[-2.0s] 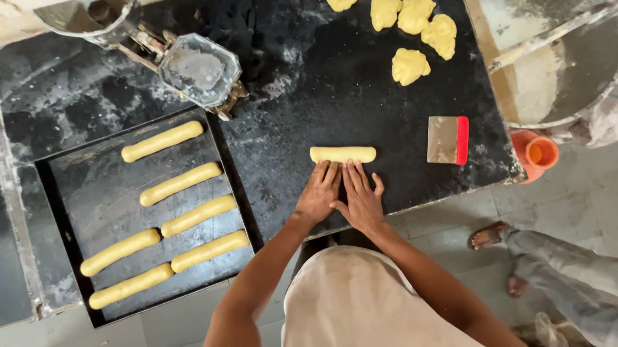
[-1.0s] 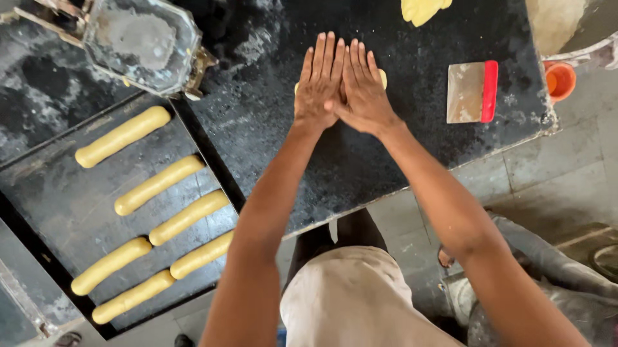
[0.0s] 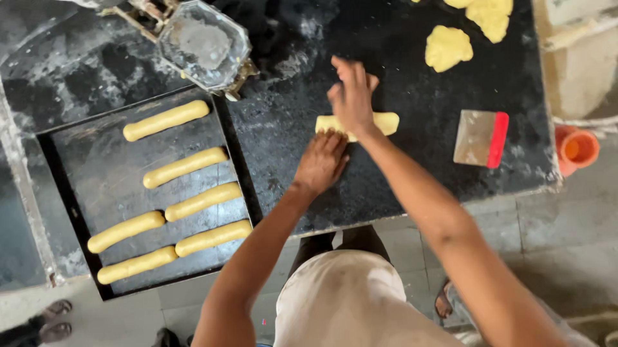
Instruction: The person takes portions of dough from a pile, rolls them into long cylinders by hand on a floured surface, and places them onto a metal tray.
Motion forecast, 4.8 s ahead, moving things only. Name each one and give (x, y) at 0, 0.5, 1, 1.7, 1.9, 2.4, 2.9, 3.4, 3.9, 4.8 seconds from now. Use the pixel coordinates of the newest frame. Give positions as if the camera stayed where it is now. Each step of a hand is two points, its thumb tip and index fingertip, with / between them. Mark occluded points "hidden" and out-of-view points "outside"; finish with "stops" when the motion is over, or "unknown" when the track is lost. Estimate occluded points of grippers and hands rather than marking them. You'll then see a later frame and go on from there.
yellow dough portion: (357, 126) (343, 157) (345, 104) (343, 94) (337, 129) (337, 111) (346, 170) (341, 168) (328, 162) (332, 138)
left hand: (346, 156)/(341, 141) (353, 166)/(354, 137) (356, 90)/(356, 55) (353, 78)/(351, 70) (349, 145)/(345, 110) (306, 133)/(276, 120) (332, 166)/(315, 154) (350, 134)/(343, 106) (340, 175)/(333, 145) (329, 144)/(311, 118)
right hand: (334, 85)/(339, 61) (328, 191)/(361, 147) (328, 118)/(364, 72) (330, 85)/(354, 36) (325, 150)/(358, 101) (316, 105)/(322, 87) (361, 169)/(378, 139) (314, 164)/(322, 125) (337, 192)/(359, 142) (317, 100)/(309, 79)

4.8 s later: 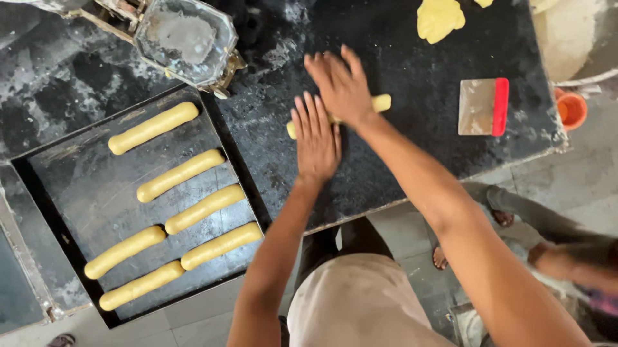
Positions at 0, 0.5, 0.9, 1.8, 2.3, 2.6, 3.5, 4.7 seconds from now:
yellow dough portion: (339, 117) (343, 132) (333, 102) (338, 126) (332, 111) (322, 83) (331, 119) (99, 239)
left hand: (336, 124)/(316, 97) (382, 184)/(343, 131) (361, 130)/(318, 78) (368, 178)/(333, 132) (355, 164)/(320, 114) (337, 83)/(297, 52) (286, 138)/(267, 125) (22, 284)/outside
right hand: (320, 78)/(312, 55) (360, 167)/(366, 131) (335, 115)/(335, 72) (346, 160)/(339, 131) (342, 141)/(328, 116) (321, 74)/(312, 48) (404, 101)/(397, 79) (150, 215)/(134, 206)

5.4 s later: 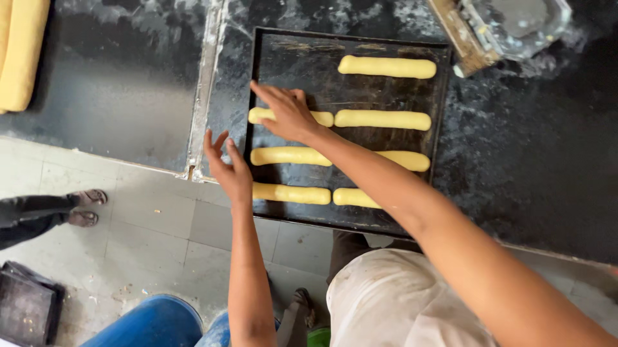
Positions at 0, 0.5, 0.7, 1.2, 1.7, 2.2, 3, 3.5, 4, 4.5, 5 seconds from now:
yellow dough portion: (291, 118) (310, 136) stops
yellow dough portion: outside outside outside outside outside (566, 162) (549, 186) (564, 195) outside (601, 196) (534, 176)
left hand: (231, 144)/(208, 131) (390, 161)/(386, 143) (529, 199)/(545, 181) (547, 184)/(556, 158) (550, 176)/(552, 150) (550, 173)/(552, 147) (538, 161)/(544, 138) (534, 163)/(539, 139) (536, 159)/(545, 139) (554, 131)/(566, 112) (592, 161)/(592, 128)
right hand: (260, 120)/(253, 87) outside outside outside outside (587, 141)/(602, 141) (557, 199)/(582, 171) (549, 190)/(579, 180) outside outside (606, 143)/outside

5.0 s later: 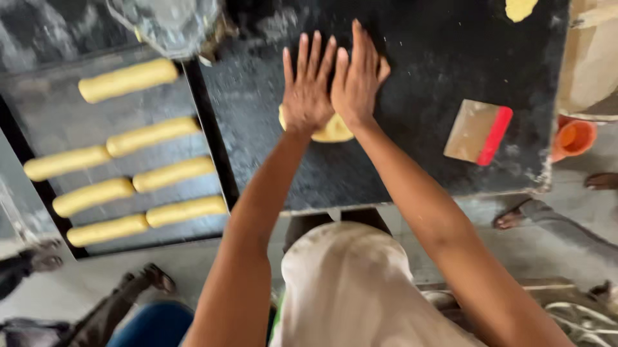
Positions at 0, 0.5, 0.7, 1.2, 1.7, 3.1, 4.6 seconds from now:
yellow dough portion: (321, 120) (329, 134) (321, 114) (324, 109) (310, 118) (330, 140) (337, 161)
left hand: (341, 93)/(330, 58) (344, 190)/(326, 136) (338, 156)/(317, 93) (305, 54)/(282, 18) (297, 66)/(279, 42) (318, 135)/(291, 99) (298, 128)/(286, 102)
right hand: (342, 70)/(357, 44) (325, 186)/(334, 143) (314, 142)/(324, 103) (315, 55)/(322, 24) (303, 80)/(308, 43) (340, 145)/(337, 118) (378, 79)/(376, 38)

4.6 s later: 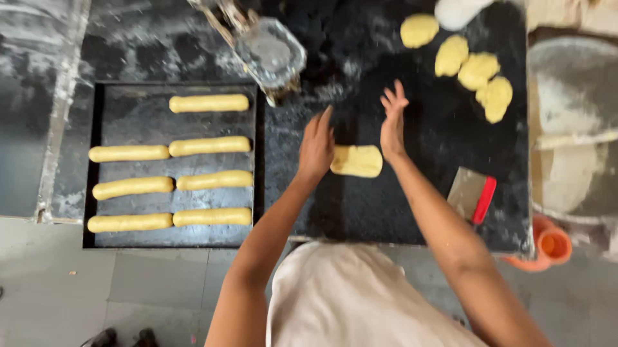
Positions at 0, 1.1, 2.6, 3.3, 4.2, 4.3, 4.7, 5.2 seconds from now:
yellow dough portion: (354, 161) (354, 157) (354, 140) (358, 127) (365, 142) (352, 138) (352, 136) (354, 141)
left hand: (329, 132)/(327, 108) (351, 188)/(354, 166) (347, 167)/(346, 143) (349, 160)/(344, 136) (365, 108)/(362, 92) (363, 110)/(362, 78) (363, 134)/(365, 109) (364, 150)/(359, 122)
right hand: (394, 103)/(392, 84) (346, 202)/(364, 166) (383, 81)/(388, 67) (359, 81)/(379, 58) (377, 85)/(381, 69) (354, 114)/(369, 86) (333, 165)/(368, 130) (337, 187)/(367, 146)

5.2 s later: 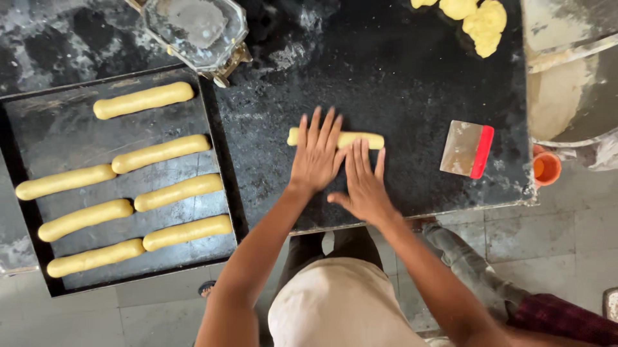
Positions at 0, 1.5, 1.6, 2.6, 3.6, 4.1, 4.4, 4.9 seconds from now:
yellow dough portion: (336, 140) (337, 130) (336, 132) (332, 149) (329, 124) (325, 141) (321, 96) (326, 118)
left hand: (349, 147)/(338, 114) (314, 142)/(292, 133) (317, 143)/(296, 135) (335, 149)/(328, 127) (358, 163)/(306, 116) (347, 208)/(310, 148) (344, 91)/(300, 48) (353, 154)/(315, 106)
right hand: (327, 198)/(353, 142) (362, 134)/(377, 113) (357, 134)/(369, 112) (319, 153)/(339, 110) (310, 99)/(297, 75) (341, 166)/(348, 133) (308, 79)/(314, 39) (319, 130)/(322, 94)

